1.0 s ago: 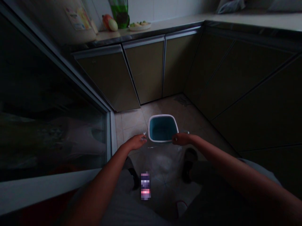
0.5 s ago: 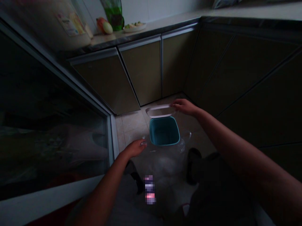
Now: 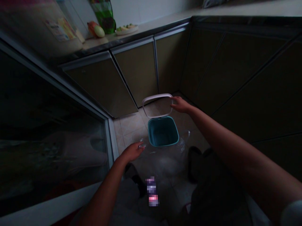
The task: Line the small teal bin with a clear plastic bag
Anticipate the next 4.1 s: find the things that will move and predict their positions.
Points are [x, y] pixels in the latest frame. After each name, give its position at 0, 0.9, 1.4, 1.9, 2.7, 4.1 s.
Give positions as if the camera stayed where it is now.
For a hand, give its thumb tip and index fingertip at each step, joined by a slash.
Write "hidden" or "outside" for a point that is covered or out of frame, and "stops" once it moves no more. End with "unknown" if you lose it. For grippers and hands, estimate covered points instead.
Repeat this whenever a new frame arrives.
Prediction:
clear plastic bag: [168, 159] [165, 174] [171, 191] [181, 223] [169, 140] [169, 144]
left hand: [145, 147]/[145, 144] [142, 153]/[138, 156] unknown
right hand: [170, 105]/[169, 98] [199, 157]/[202, 155] unknown

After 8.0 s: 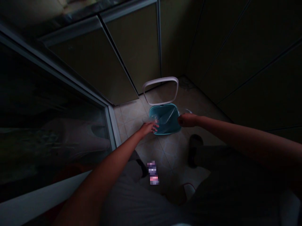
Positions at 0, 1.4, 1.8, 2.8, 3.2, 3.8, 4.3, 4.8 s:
left hand: [156, 121]/[159, 121] [148, 137]/[150, 138] [147, 132]/[149, 132] [146, 111]/[147, 113] [149, 108]/[148, 110] [151, 110]/[151, 111] stops
right hand: [182, 124]/[182, 125] [190, 133]/[189, 133] unknown

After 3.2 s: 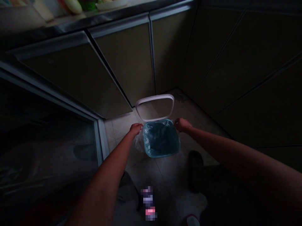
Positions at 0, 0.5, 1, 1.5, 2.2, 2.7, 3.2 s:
white hinged bin rim: [155, 108] [155, 108] [155, 108] [155, 108] [160, 125] [161, 139] [162, 139]
left hand: [143, 124]/[143, 126] [145, 126]/[145, 126] [146, 126]/[145, 127] [146, 127]/[145, 127] [143, 122]/[142, 123] [148, 144]/[145, 134] [151, 155]/[145, 136]
right hand: [174, 125]/[175, 126] [174, 124]/[175, 122] [172, 125]/[174, 122] [173, 128]/[173, 128] [179, 121]/[177, 124] [179, 137]/[176, 133] [180, 143]/[175, 135]

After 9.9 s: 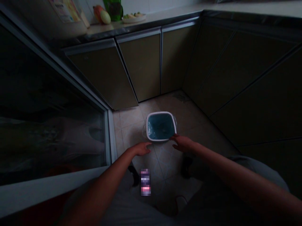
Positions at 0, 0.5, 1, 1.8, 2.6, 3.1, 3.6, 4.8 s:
clear plastic bag: [160, 127] [160, 127] [160, 127] [160, 127] [160, 127] [161, 127] [161, 127] outside
white hinged bin rim: [161, 126] [161, 126] [161, 126] [159, 103] stops
left hand: [151, 152]/[151, 143] [152, 154]/[154, 142] [151, 155]/[154, 144] [150, 151]/[153, 140] [141, 131]/[141, 133] [144, 129]/[144, 131] [141, 129]/[141, 132] [103, 178]/[107, 172]
right hand: [174, 146]/[169, 140] [170, 145]/[166, 137] [167, 139]/[165, 137] [168, 102]/[168, 95] [179, 115]/[179, 115] [178, 121]/[175, 123] [181, 123]/[183, 125] [268, 170]/[252, 166]

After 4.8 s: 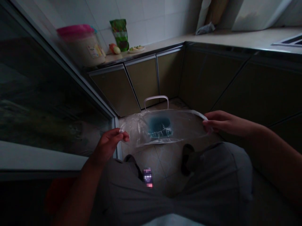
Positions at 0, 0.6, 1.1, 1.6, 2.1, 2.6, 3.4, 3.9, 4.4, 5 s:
clear plastic bag: [163, 127] [163, 160] [163, 160] [162, 154] [162, 152] [163, 146] [160, 148] [160, 148] [160, 148] [163, 150]
white hinged bin rim: [157, 105] [157, 105] [157, 105] [157, 105] [157, 105] [157, 105] [157, 106] [159, 116] [158, 125] [160, 125]
left hand: [124, 134]/[125, 135] [132, 130]/[133, 132] [145, 133]/[142, 134] [140, 134]/[140, 134] [141, 132]/[140, 130] [144, 132]/[142, 127] [143, 133]/[144, 131] [147, 135]/[147, 132] [148, 131]/[148, 132] [152, 135]/[148, 140]
right hand: [202, 123]/[205, 130] [186, 127]/[194, 132] [178, 134]/[183, 136] [179, 130]/[182, 131] [182, 130]/[186, 131] [180, 131]/[184, 129] [166, 103]/[167, 99] [171, 115]/[170, 114] [173, 129]/[171, 129] [174, 137]/[176, 139]

